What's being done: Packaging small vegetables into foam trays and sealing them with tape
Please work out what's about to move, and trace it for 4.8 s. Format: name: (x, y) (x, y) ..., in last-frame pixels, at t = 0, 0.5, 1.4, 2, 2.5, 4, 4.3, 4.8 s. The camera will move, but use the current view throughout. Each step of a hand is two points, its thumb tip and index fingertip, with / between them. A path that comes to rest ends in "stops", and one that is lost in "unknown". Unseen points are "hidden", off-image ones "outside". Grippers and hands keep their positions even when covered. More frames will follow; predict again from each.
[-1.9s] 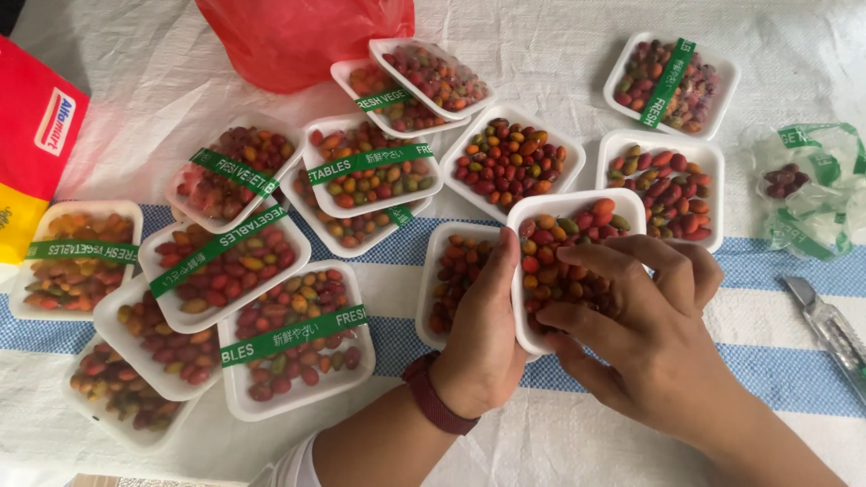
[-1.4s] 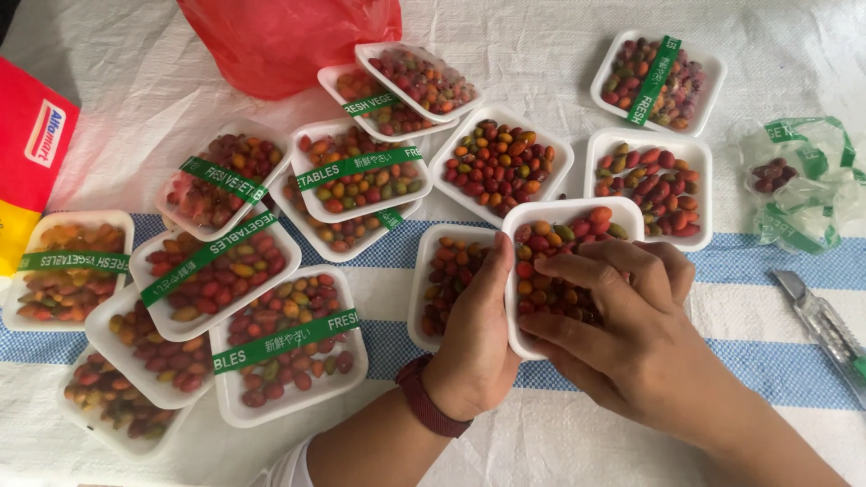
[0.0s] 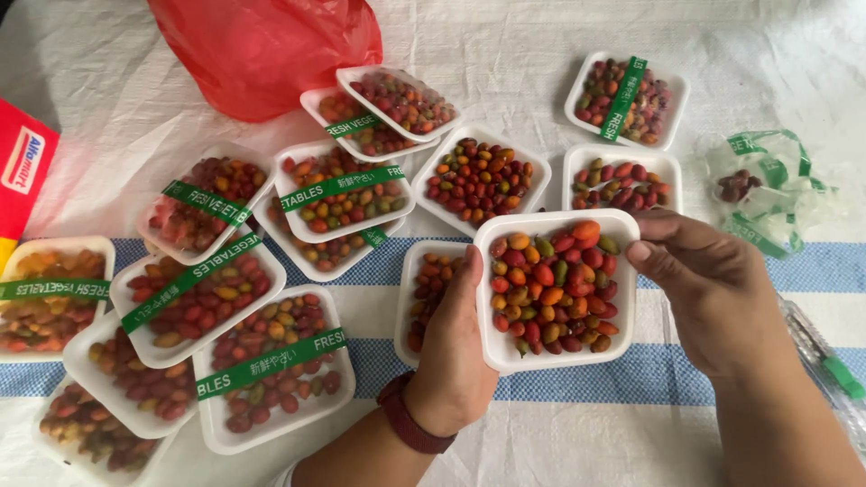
left hand: (476, 248)/(540, 226) (480, 247)/(553, 223) (484, 252)/(543, 234) (481, 250)/(535, 232) (480, 251)/(531, 232) (476, 250)/(523, 231) (481, 252)/(528, 233) (493, 252)/(562, 240)
right hand: (636, 251)/(630, 229) (622, 295)/(614, 262) (714, 221)/(718, 213) (699, 215)/(707, 191) (614, 287)/(599, 255) (651, 283)/(603, 259) (650, 269)/(590, 236) (605, 318)/(559, 264)

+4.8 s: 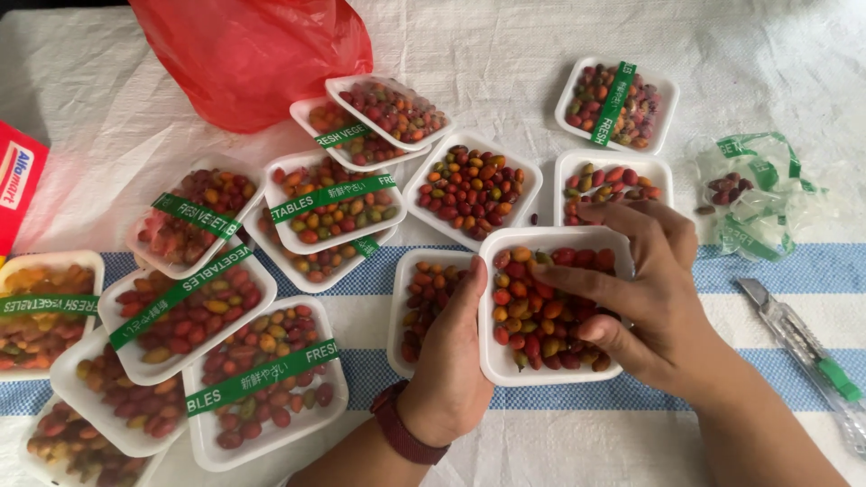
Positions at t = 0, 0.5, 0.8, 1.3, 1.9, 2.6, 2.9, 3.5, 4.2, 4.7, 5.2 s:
open white foam tray of small red and orange vegetables: (555, 304) (554, 304) (553, 303) (545, 297) (535, 282) (532, 282) (534, 283) (536, 289) (540, 290) (534, 300) (542, 309)
left hand: (482, 260)/(552, 245) (478, 258)/(546, 243) (474, 260)/(528, 241) (464, 254)/(528, 238) (452, 247)/(513, 229) (450, 247)/(512, 228) (446, 248)/(501, 229) (454, 249)/(515, 236) (456, 248)/(516, 234) (460, 257)/(504, 241) (466, 259)/(516, 245)
right hand: (594, 325)/(548, 270) (616, 324)/(559, 284) (650, 301)/(594, 285) (560, 354)/(541, 318) (571, 356)/(547, 324) (554, 329)/(546, 320) (606, 311)/(598, 295) (564, 342)/(548, 331) (569, 346)/(557, 337) (773, 248)/(756, 217) (788, 177)/(797, 173)

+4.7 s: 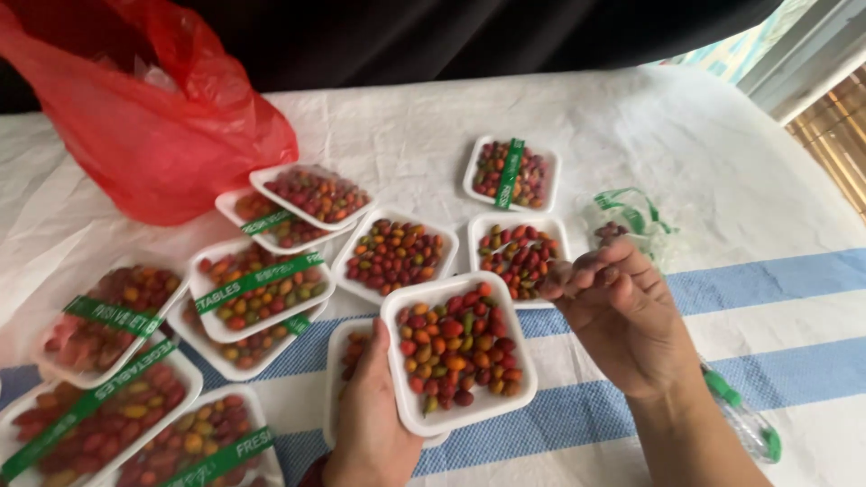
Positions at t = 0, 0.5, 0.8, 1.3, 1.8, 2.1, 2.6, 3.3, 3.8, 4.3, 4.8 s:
open white foam tray of small red and orange vegetables: (457, 352) (466, 359) (474, 357) (483, 362) (488, 370) (490, 372) (501, 386) (502, 387) (502, 389) (475, 343) (483, 327)
left hand: (383, 322)/(427, 300) (390, 322)/(438, 302) (394, 322)/(443, 301) (411, 324)/(466, 313) (419, 327)/(473, 311) (424, 328)/(474, 315) (443, 336)/(492, 318) (446, 339)/(492, 323) (445, 340)/(495, 330) (396, 323)/(448, 299) (490, 390)/(413, 283)
right hand: (617, 287)/(604, 263) (646, 222)/(650, 218) (628, 233)/(623, 225) (494, 340)/(479, 324) (484, 356)/(469, 342) (497, 329)/(491, 319) (478, 342)/(457, 327) (486, 360)/(462, 341) (494, 359)/(473, 345) (530, 289)/(483, 279) (525, 287)/(496, 256)

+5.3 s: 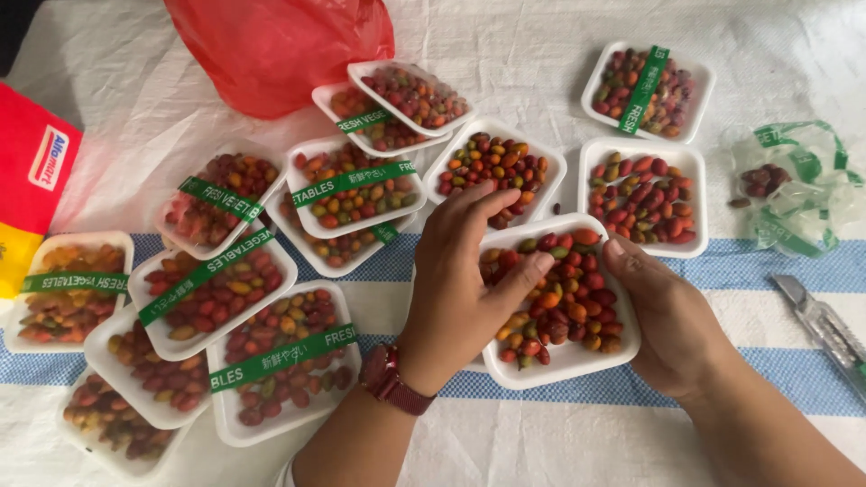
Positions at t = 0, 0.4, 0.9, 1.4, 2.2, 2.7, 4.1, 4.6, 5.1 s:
open white foam tray of small red and orange vegetables: (555, 300) (561, 286) (555, 283) (557, 288) (576, 274) (577, 268) (566, 278) stops
left hand: (544, 259)/(515, 196) (569, 329)/(563, 286) (572, 315)/(572, 298) (823, 173)/(817, 165) (594, 256)/(587, 194) (580, 290)/(585, 270) (606, 302)/(607, 282) (580, 272)/(594, 231) (560, 264)/(568, 262)
right hand: (606, 247)/(560, 240) (629, 240)/(572, 226) (625, 239)/(566, 228) (633, 240)/(587, 232) (668, 214)/(598, 203) (663, 220)/(587, 209) (644, 226)/(578, 222) stops

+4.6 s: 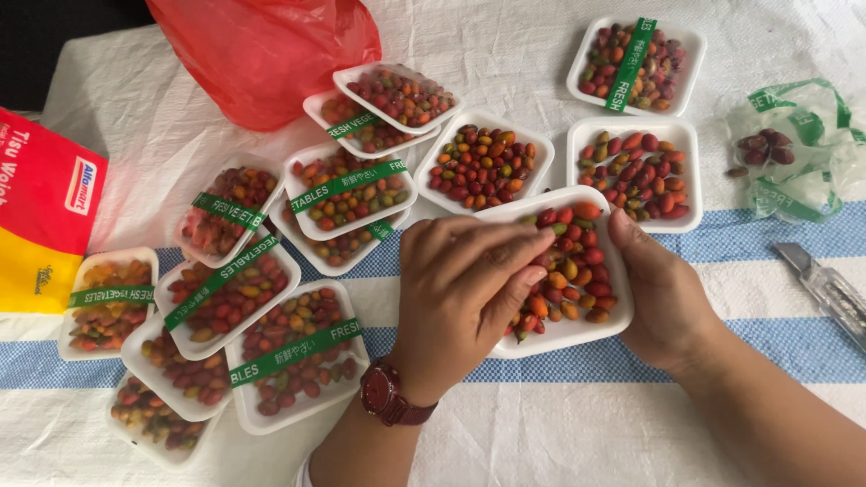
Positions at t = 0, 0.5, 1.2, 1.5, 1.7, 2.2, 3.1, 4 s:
left hand: (537, 270)/(551, 228) (524, 262)/(533, 259) (469, 231)/(468, 236) (480, 251)/(469, 248) (485, 255)/(479, 246) (479, 237)/(484, 228) (484, 244)/(490, 237) (799, 146)/(823, 149)
right hand: (617, 219)/(551, 216) (616, 217)/(551, 213) (621, 218)/(562, 200) (628, 214)/(576, 190) (626, 216)/(574, 190) (628, 215)/(575, 191) (628, 218)/(578, 189) (622, 218)/(596, 208)

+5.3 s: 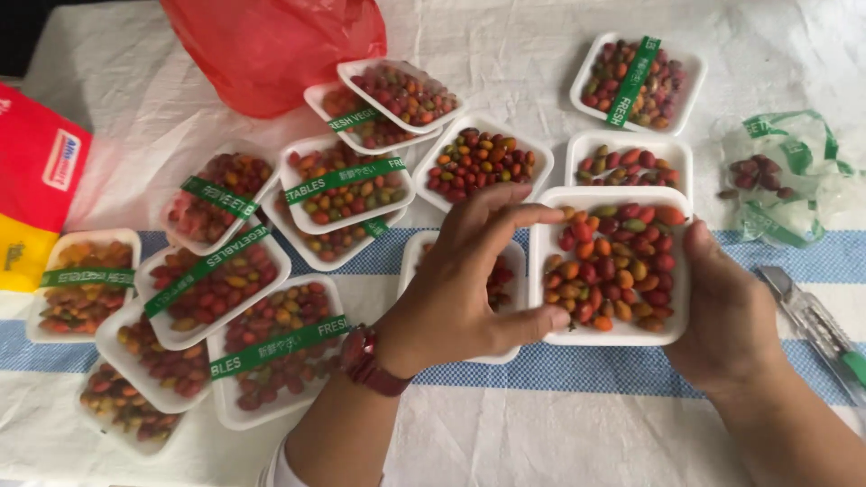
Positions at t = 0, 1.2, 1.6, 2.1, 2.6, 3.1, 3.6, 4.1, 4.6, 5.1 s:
open white foam tray of small red and orange vegetables: (610, 265) (569, 290) (570, 289) (578, 289) (619, 305) (622, 321) stops
small red oval vegetable: hidden hidden hidden hidden hidden hidden (594, 301) (696, 227) (647, 271) hidden
left hand: (557, 316)/(555, 223) (569, 283)/(570, 230) (565, 284)/(567, 265) (568, 274)/(560, 263) (563, 278)/(556, 264) (584, 296)/(569, 279) (573, 282)/(567, 275) (560, 312)/(565, 276) (546, 301)/(557, 265) (568, 403)/(588, 263)
right hand: (695, 224)/(612, 197) (632, 242)/(572, 237) (634, 243)/(575, 232) (647, 236)/(585, 230) (673, 248)/(640, 236) (600, 320)/(605, 280) (594, 311)/(604, 297) (682, 244)/(694, 228) (658, 282)/(643, 262) (662, 280)/(637, 267)

